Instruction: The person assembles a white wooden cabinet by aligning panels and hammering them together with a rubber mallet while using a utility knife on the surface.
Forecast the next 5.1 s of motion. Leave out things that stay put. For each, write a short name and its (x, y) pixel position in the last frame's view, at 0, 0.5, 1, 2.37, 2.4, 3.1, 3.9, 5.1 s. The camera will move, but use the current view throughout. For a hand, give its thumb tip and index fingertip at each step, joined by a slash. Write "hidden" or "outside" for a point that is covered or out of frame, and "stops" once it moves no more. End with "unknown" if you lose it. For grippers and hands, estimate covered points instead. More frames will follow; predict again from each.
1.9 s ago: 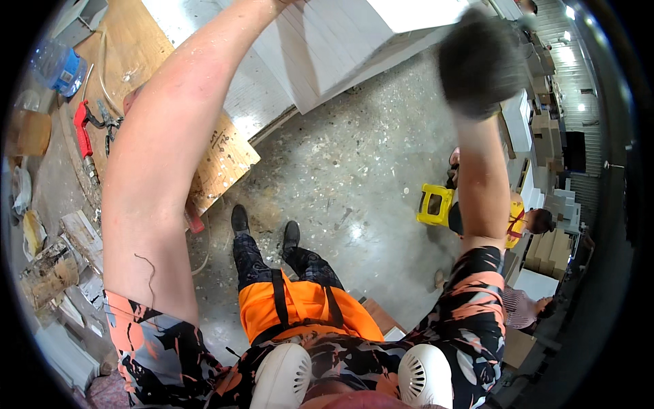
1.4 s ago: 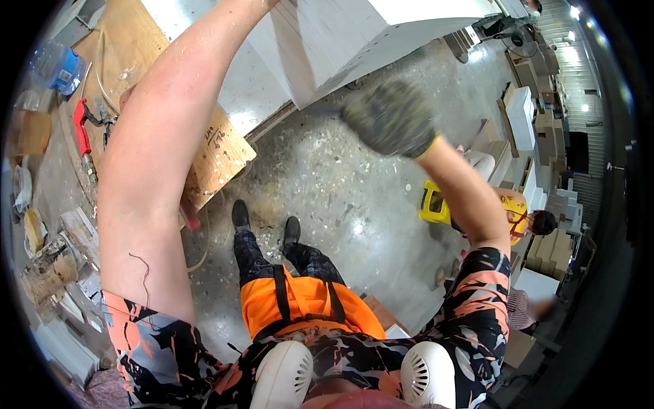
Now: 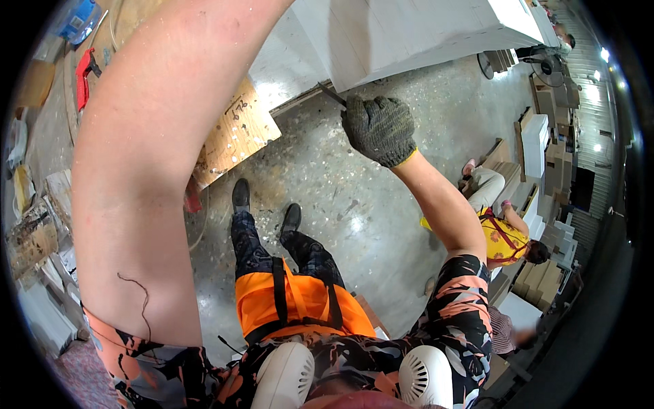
yellow-handled utility knife: (337, 98) (336, 97) (334, 95) (410, 39) (412, 38) (459, 7) outside outside
right hand: (346, 115)/(351, 107) (375, 105)/(372, 94) (359, 102)/(361, 90) (449, 53)/(452, 23) (453, 51)/(457, 22) (496, 15)/(497, 10) (389, 31)/(480, 22) (481, 129)/(474, 126)

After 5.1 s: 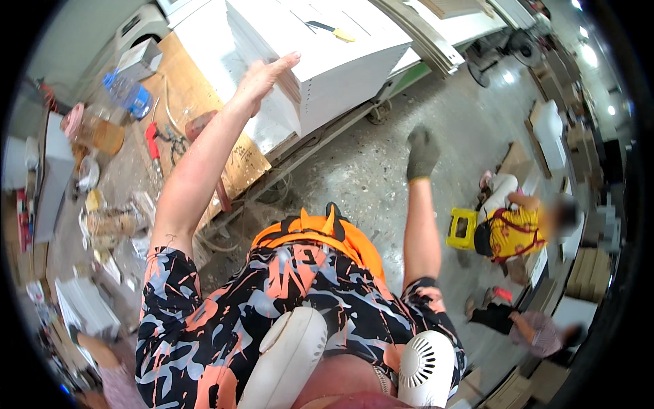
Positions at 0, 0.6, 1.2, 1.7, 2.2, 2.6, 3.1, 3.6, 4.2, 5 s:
left hand: (302, 55)/(276, 60) (300, 60)/(298, 89) (297, 63)/(300, 83) (314, 107)/(283, 87) (311, 105)/(285, 84) (309, 105)/(284, 85) (308, 103)/(285, 84) (296, 95)/(277, 86) (304, 78)/(302, 83) (300, 75)/(302, 83)
right hand: (422, 132)/(420, 132) (384, 32)/(387, 39) (385, 35)/(387, 41) (389, 64)/(389, 60) (385, 71)/(388, 65) (386, 70)/(387, 65) (385, 71)/(389, 66) (401, 53)/(396, 48) (394, 44)/(396, 48) (391, 42)/(394, 43)

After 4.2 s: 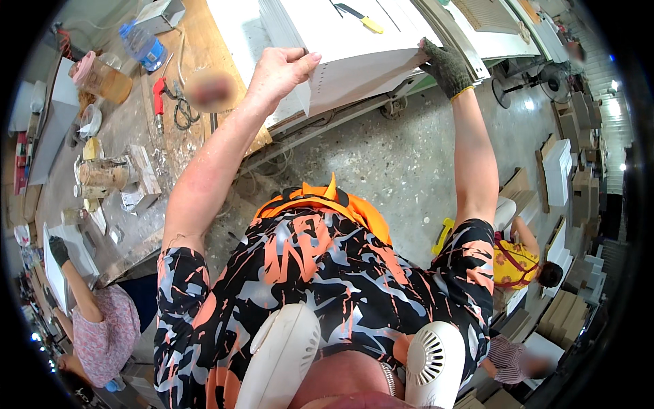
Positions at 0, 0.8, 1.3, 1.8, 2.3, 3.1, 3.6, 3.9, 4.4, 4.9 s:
stack of white wooden panels: (342, 43) (344, 44) (343, 44) (340, 44) (343, 45) (332, 28) (338, 30) (342, 35) (346, 37) (343, 32)
left hand: (319, 58)/(316, 62) (316, 55)/(317, 63) (315, 55)/(316, 61) (299, 76)/(291, 71) (335, 111)/(306, 86) (246, 36)/(245, 35) outside outside outside outside
right hand: (422, 43)/(423, 47) (419, 40)/(422, 41) (421, 40)/(421, 40) (428, 42)/(424, 44) (414, 71)/(416, 62) (321, 112)/(339, 98) (327, 120)/(335, 120) (325, 121)/(331, 125) (326, 119)/(330, 123) (322, 116)/(332, 117)

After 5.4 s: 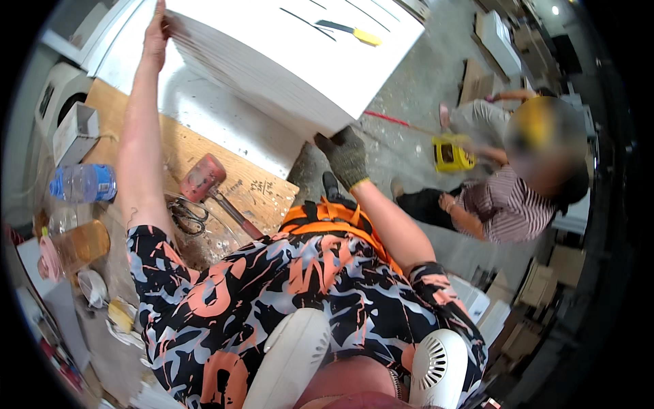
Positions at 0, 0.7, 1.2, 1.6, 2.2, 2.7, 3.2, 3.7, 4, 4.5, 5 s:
stack of white wooden panels: (296, 53) (279, 68) (279, 68) (279, 68) (279, 68) (288, 81) (278, 87) (280, 85) stops
left hand: (157, 9)/(164, 9) (170, 9)/(154, 25) (236, 114)/(225, 110) (287, 135)/(279, 129) (305, 143)/(294, 131) (301, 146)/(287, 136) (291, 146)/(278, 138) stops
right hand: (316, 137)/(326, 125) (319, 166)/(322, 150) (338, 171)/(338, 157) (363, 174)/(362, 162) (367, 105)/(369, 93) (356, 55)/(351, 43) (351, 54)/(344, 46) (349, 52)/(342, 43) (354, 53)/(346, 45) (351, 54)/(343, 42) (346, 50)/(339, 45)

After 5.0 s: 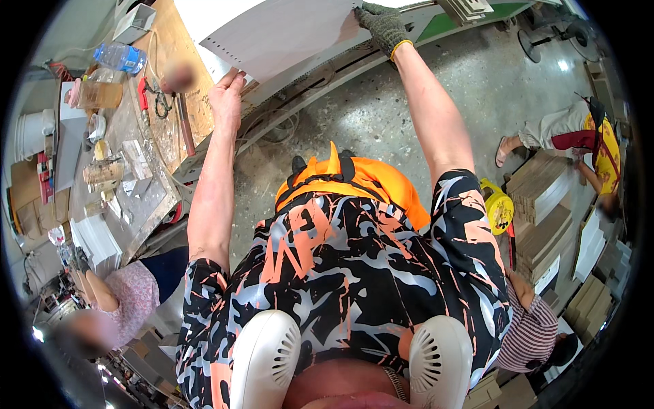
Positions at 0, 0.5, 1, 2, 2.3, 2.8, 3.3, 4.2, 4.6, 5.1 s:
stack of white wooden panels: (278, 28) (280, 27) (283, 26) (298, 17) (299, 15) (298, 12) (287, 14) stops
left hand: (240, 77)/(238, 68) (243, 75)/(242, 69) (252, 81)/(240, 66) (264, 82)/(249, 61) (266, 81)/(251, 60) (253, 86)/(237, 69) (242, 90)/(232, 77) (217, 84)/(223, 82) (169, 96)/(175, 95) (188, 55)/(195, 53)
right hand: (350, 12)/(352, 8) (356, 9)/(353, 7) (355, 13)/(355, 7) (360, 30)/(352, 18) (359, 31)/(351, 19) (358, 25)/(363, 5) (365, 4)/outside outside outside outside

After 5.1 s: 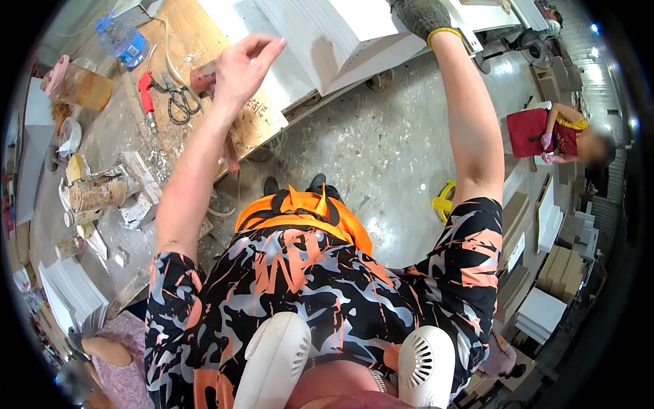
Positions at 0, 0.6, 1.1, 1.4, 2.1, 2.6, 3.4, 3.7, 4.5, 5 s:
yellow-handled utility knife: (393, 5) (388, 70) (347, 98) (412, 89) hidden hidden hidden hidden outside outside
stack of white wooden panels: (342, 36) (342, 36) (342, 36) (342, 36) (359, 34) (357, 30) (357, 29) (355, 27) (340, 33) (340, 33)
red rubber mallet: (217, 100) (217, 100) (217, 100) (217, 100) (217, 100) (217, 100) (217, 100) (217, 100) (213, 95) (356, 142)
left hand: (284, 43)/(277, 45) outside outside (324, 60)/(283, 27) (340, 79)/(318, 70) (340, 77)/(320, 68) (340, 77)/(321, 67) (338, 79)/(321, 68) (226, 123)/(210, 111) (303, 180)/(305, 176)
right hand: outside/(404, 0) (382, 80)/(385, 70) (349, 109)/(352, 98) (408, 97)/(414, 88) (421, 47)/(420, 43) (414, 51)/(416, 44) (412, 50)/(415, 44) (432, 55)/(433, 50) (401, 7)/outside (328, 134)/(324, 144)

